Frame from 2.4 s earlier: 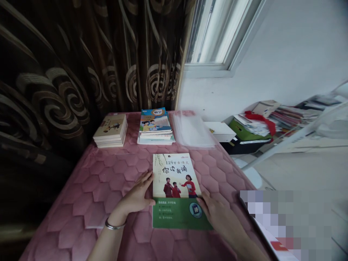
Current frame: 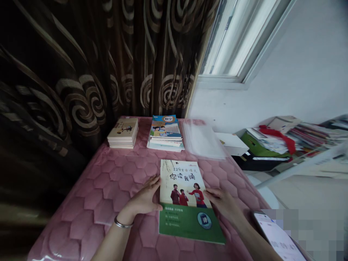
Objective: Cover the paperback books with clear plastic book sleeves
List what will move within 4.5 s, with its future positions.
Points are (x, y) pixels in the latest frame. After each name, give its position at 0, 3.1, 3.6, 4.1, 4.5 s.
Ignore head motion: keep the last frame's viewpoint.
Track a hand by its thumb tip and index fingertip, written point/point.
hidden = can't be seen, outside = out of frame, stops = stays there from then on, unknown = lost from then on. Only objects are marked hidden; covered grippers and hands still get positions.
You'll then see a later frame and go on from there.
green and white paperback book: (186, 198) (178, 225) (177, 222) (176, 222) (174, 222)
clear plastic book sleeve: (133, 188) (168, 165) (167, 163) (169, 163) (170, 166)
left hand: (162, 210)/(163, 179) (175, 199)/(186, 188) (175, 194)/(186, 186) (167, 186)/(176, 178) (144, 178)/(148, 173)
right hand: (204, 191)/(201, 193) (191, 155)/(193, 156) (188, 152)/(192, 155) (196, 156)/(198, 157) outside/(184, 234)

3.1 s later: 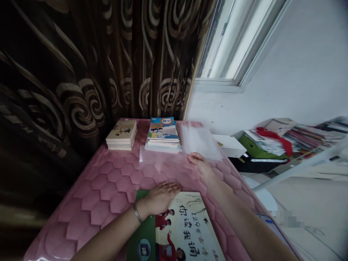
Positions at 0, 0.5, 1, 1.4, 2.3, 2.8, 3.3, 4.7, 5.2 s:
green and white paperback book: (174, 226) (173, 223) (172, 223) (170, 223) (170, 224) (171, 223) (172, 228) (170, 214) (170, 209)
left hand: (171, 200)/(182, 190) (172, 195)/(182, 188) (164, 187)/(173, 179) (141, 179)/(145, 175) outside/(161, 239) outside/(157, 250) (145, 225)/(148, 231) (144, 167)/(144, 169) (146, 157)/(144, 157)
right hand: (187, 156)/(189, 157) (185, 154)/(189, 157) (192, 157)/(194, 158) outside/(179, 234) outside/(177, 238) outside/(178, 241) (195, 233)/(196, 241) (143, 202)/(141, 183) (141, 194)/(144, 175)

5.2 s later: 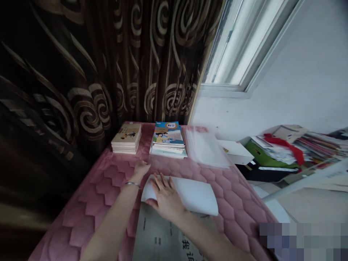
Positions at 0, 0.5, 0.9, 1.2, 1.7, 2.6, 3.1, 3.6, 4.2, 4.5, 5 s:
green and white paperback book: (175, 217) (175, 214) (175, 213) (175, 213) (175, 214) (177, 211) stops
clear plastic book sleeve: (174, 170) (173, 167) (173, 165) (173, 165) (176, 166) (173, 163) stops
right hand: (146, 200)/(149, 180) (147, 196)/(149, 179) (149, 195)/(148, 180) (148, 196)/(146, 181) (148, 197)/(147, 184) (203, 172)/(206, 172) (200, 175)/(202, 183) unknown

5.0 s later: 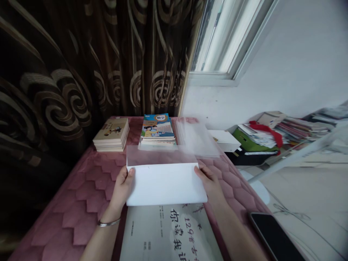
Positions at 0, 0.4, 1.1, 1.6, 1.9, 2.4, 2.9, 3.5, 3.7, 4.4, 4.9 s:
green and white paperback book: (167, 212) (167, 212) (167, 209) (167, 207) (167, 207) (167, 206) (167, 205) stops
right hand: (194, 168)/(194, 169) (197, 167)/(196, 164) (192, 170)/(192, 174) (192, 170)/(196, 179) (192, 171)/(194, 176) (192, 172)/(195, 178) (193, 171)/(196, 179) (193, 172)/(194, 176) (193, 171)/(194, 177) (193, 172)/(193, 175) (193, 171)/(193, 178)

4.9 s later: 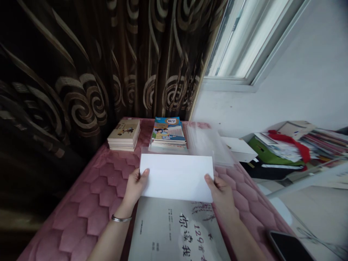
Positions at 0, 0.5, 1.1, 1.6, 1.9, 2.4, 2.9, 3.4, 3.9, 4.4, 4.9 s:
right hand: (205, 176)/(205, 184) (204, 178)/(204, 180) (205, 177)/(203, 177) (206, 176)/(204, 181) (203, 178)/(202, 176) (204, 178)/(202, 179) (204, 178)/(202, 178) (206, 179)/(203, 177) (205, 178)/(202, 179) (204, 177)/(201, 179) (206, 177)/(205, 182)

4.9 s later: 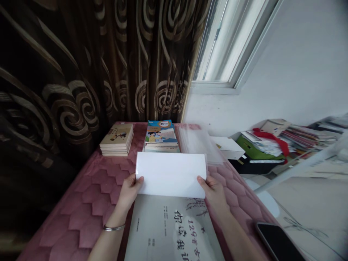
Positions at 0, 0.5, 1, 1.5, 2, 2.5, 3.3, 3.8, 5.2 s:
clear plastic book sleeve: (171, 172) (169, 171) (169, 171) (171, 171) (171, 172) (171, 172) (170, 173) (168, 176) (164, 179)
left hand: (146, 177)/(145, 178) (144, 176)/(142, 179) (144, 176)/(142, 178) (144, 176)/(142, 178) (141, 174)/(141, 176) (141, 175)/(140, 179) (141, 173)/(142, 177) (141, 177)/(138, 173) (156, 186)/(156, 175)

